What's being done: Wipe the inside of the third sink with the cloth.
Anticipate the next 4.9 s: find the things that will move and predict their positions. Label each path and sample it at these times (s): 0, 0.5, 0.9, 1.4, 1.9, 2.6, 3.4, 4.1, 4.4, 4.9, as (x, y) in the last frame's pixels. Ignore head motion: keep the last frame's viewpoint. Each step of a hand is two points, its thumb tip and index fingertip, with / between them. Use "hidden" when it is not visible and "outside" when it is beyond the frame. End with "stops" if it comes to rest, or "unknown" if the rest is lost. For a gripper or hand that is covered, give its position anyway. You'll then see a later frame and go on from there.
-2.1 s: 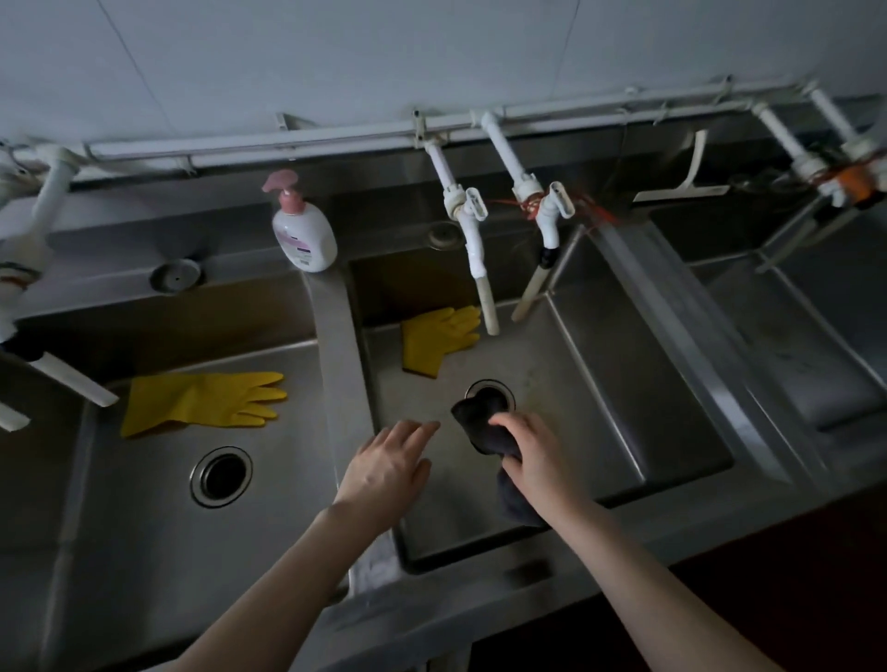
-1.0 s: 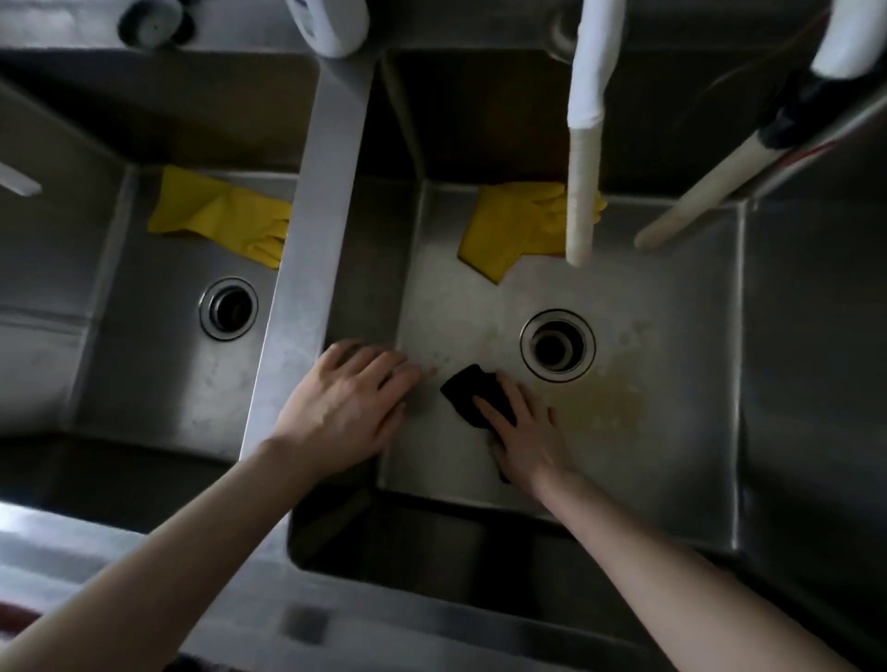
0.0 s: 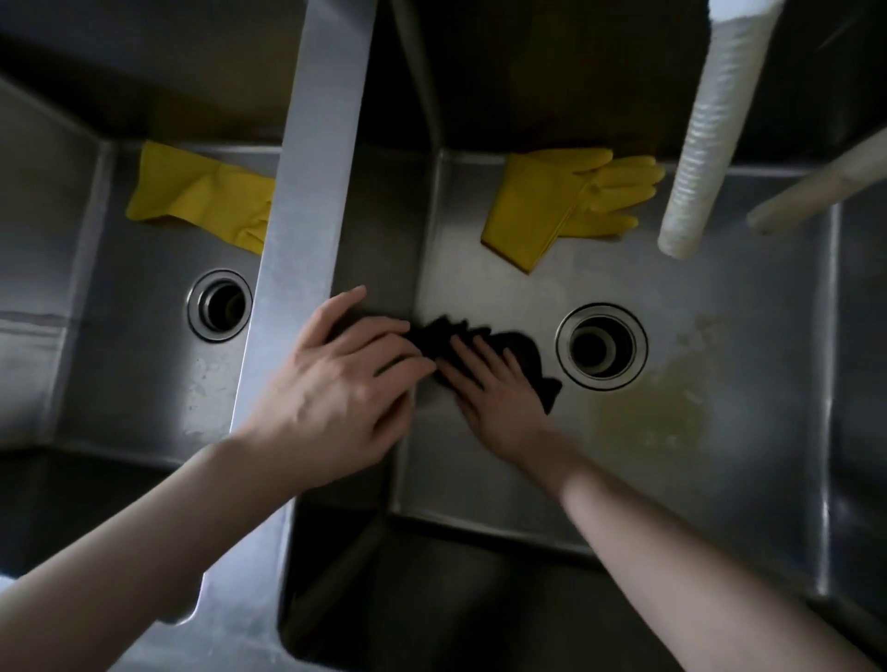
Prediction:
dark gray cloth: (492, 360) (503, 295) (501, 489) (514, 348) (631, 451) (700, 448) (725, 417) (556, 316) (635, 279) (764, 409)
left hand: (408, 384)/(426, 363) (406, 385)/(419, 369) (402, 385)/(416, 369) (419, 388)/(431, 349) (553, 416)/(560, 342) (554, 430)/(555, 353) (545, 450)/(545, 365) (508, 451)/(508, 382) (575, 448)/(578, 374) (587, 501)/(599, 423)
right hand: (457, 397)/(443, 359) (481, 319)/(472, 288) (504, 525)/(463, 504) (509, 390)/(479, 350) (629, 502)/(594, 455) (675, 475)/(662, 424) (693, 427)/(704, 382) (565, 354)/(535, 317) (652, 326)/(638, 274) (776, 434)/(759, 385)

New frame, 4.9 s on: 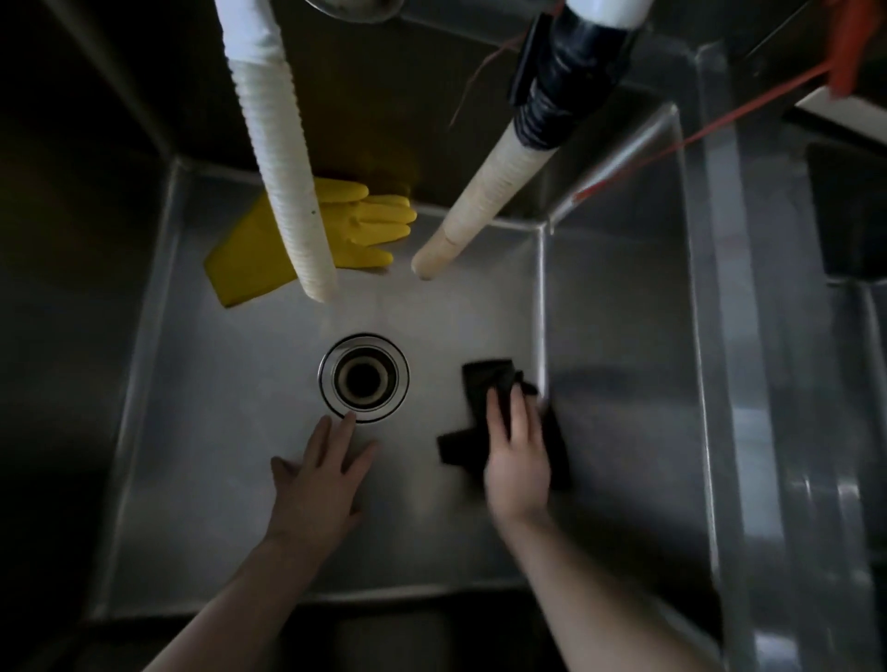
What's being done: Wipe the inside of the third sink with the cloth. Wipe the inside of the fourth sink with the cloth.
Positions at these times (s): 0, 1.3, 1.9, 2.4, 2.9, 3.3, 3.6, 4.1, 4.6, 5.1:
dark gray cloth: (499, 423) (454, 506) (679, 600) outside outside outside outside (738, 478) (715, 445) (716, 484)
left hand: (351, 540)/(366, 454) (305, 560)/(335, 468) (556, 656)/(630, 506) outside outside outside (861, 494)/(883, 428) (722, 508)/(706, 445) (709, 478)/(687, 431) (780, 421)/(796, 365)
right hand: (506, 444)/(497, 402) (493, 522)/(455, 484) (737, 642)/(715, 574) outside outside outside outside (755, 538)/(725, 510) (721, 476)/(703, 445) (733, 517)/(712, 488)

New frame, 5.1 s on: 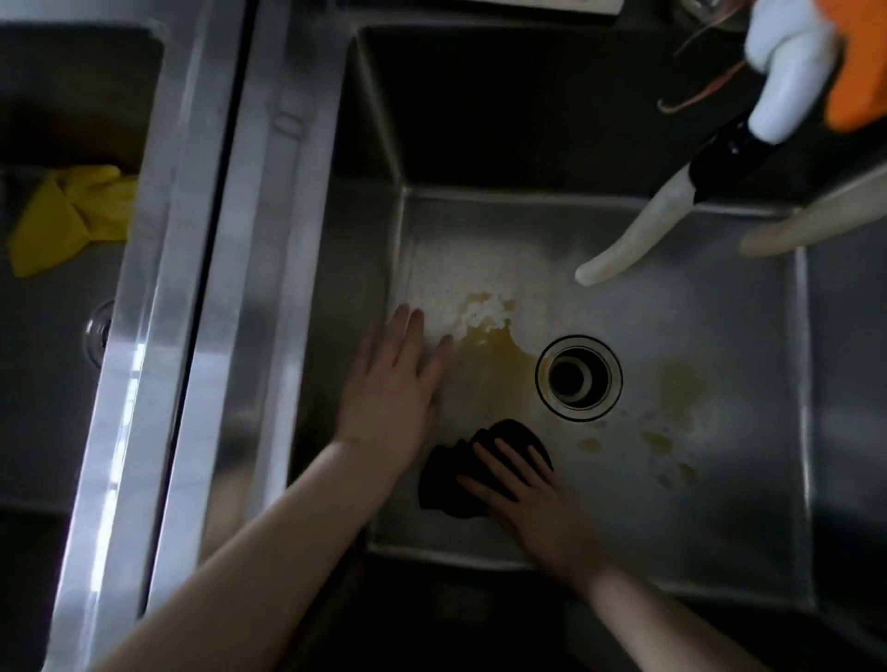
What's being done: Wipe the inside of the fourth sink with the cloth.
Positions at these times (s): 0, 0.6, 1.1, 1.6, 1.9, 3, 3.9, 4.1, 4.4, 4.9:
dark gray cloth: (480, 468) (474, 410) (543, 314) (436, 388) (469, 380) (448, 301) (426, 503) (443, 504) (604, 526) (751, 430)
left hand: (441, 388)/(455, 319) (388, 292)/(389, 254) (385, 286)/(388, 250) (381, 280)/(385, 249) (382, 282)/(388, 252) (380, 277)/(387, 248) (382, 278)/(385, 242) (382, 279)/(387, 234) (379, 291)/(389, 237) (554, 431)/(521, 371)
right hand: (492, 508)/(466, 472) (477, 456)/(461, 411) (526, 326)/(542, 294) (422, 429)/(414, 387) (468, 412)/(460, 372) (433, 331)/(432, 293) (439, 551)/(406, 538) (463, 550)/(426, 534) (623, 578)/(581, 540) (732, 460)/(736, 410)

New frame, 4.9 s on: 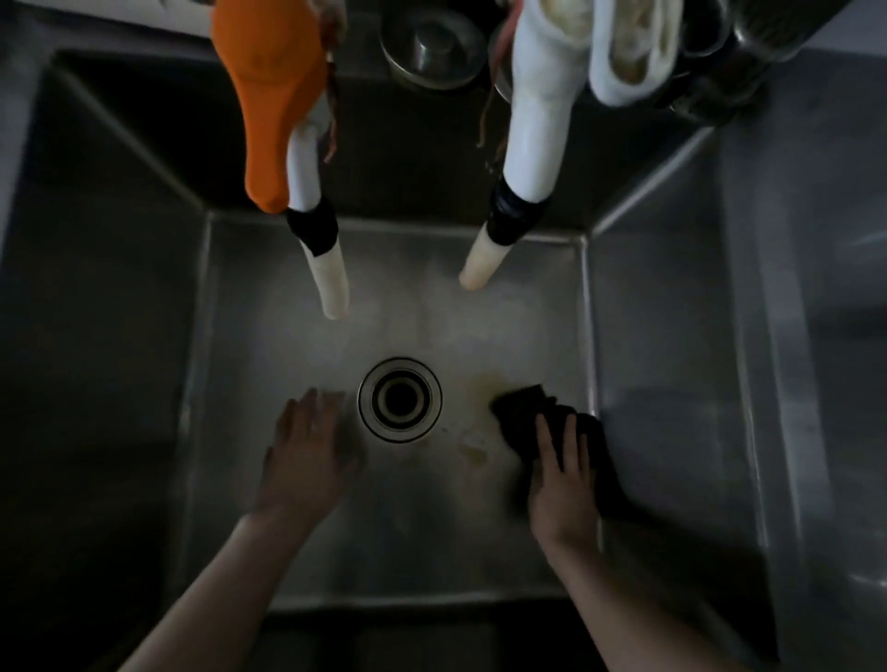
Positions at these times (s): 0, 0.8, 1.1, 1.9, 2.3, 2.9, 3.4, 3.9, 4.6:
dark gray cloth: (552, 436) (501, 465) (408, 442) (446, 276) (452, 317) (320, 281) (305, 375) (278, 436) (332, 524)
left hand: (361, 457)/(337, 398) (319, 516)/(332, 452) (302, 506)/(311, 444) (337, 492)/(339, 418) (311, 503)/(314, 436) (284, 462)/(279, 415) (241, 467)/(231, 417) (237, 515)/(222, 444) (292, 558)/(303, 504)
right hand: (538, 466)/(540, 419) (490, 502)/(491, 452) (403, 490)/(387, 437) (427, 304)/(433, 263) (452, 349)/(446, 307) (322, 313)/(306, 275) (315, 411)/(293, 370) (291, 482)/(261, 447) (348, 534)/(361, 480)

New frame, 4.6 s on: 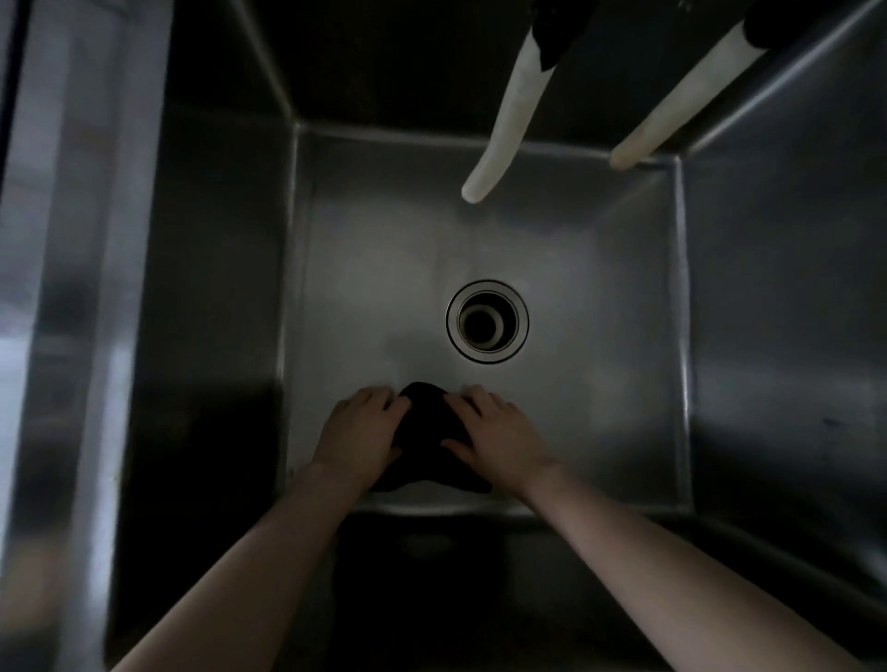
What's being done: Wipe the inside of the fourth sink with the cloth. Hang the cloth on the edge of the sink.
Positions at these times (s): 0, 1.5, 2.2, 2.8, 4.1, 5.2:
left hand: (391, 467)/(397, 419) (81, 570)/(70, 474) unknown
right hand: (445, 445)/(451, 398) (411, 548)/(329, 537) unknown

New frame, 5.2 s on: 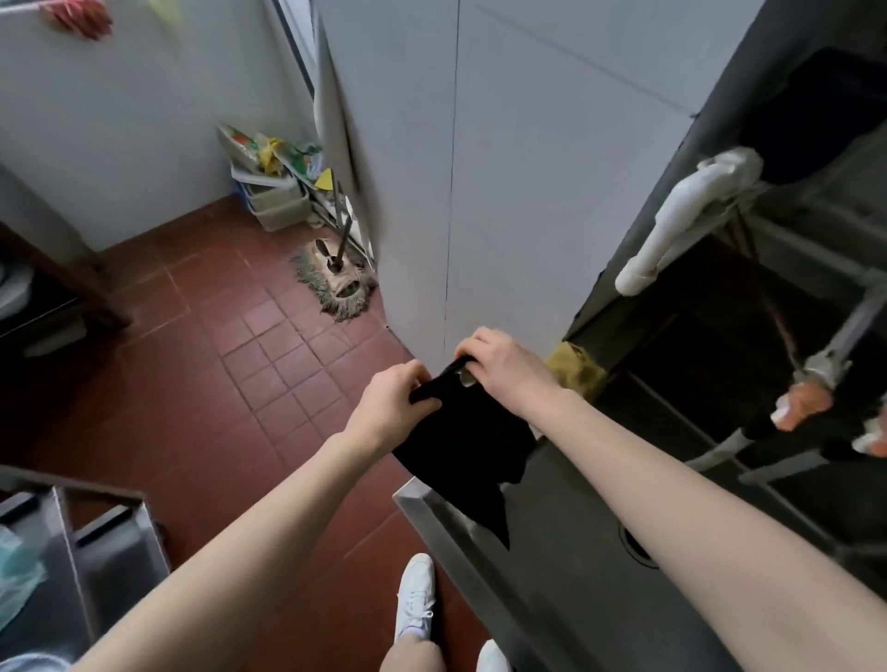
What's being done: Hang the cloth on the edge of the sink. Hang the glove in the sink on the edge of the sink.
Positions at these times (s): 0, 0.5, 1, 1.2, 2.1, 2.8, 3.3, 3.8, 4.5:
dark gray cloth: (467, 443) (449, 424) (514, 470) (513, 484) (486, 449) (520, 457) (576, 588) hidden hidden
left hand: (434, 403)/(424, 389) (418, 377)/(402, 373) (501, 536)/(499, 505) (509, 540)/(496, 527) (449, 441)/(438, 435) (504, 468)/(496, 463) outside outside outside
right hand: (467, 360)/(458, 359) (449, 344)/(445, 344) (560, 471)/(550, 467) (547, 488)/(530, 461) (512, 406)/(504, 399) (621, 520)/(619, 504) outside outside outside

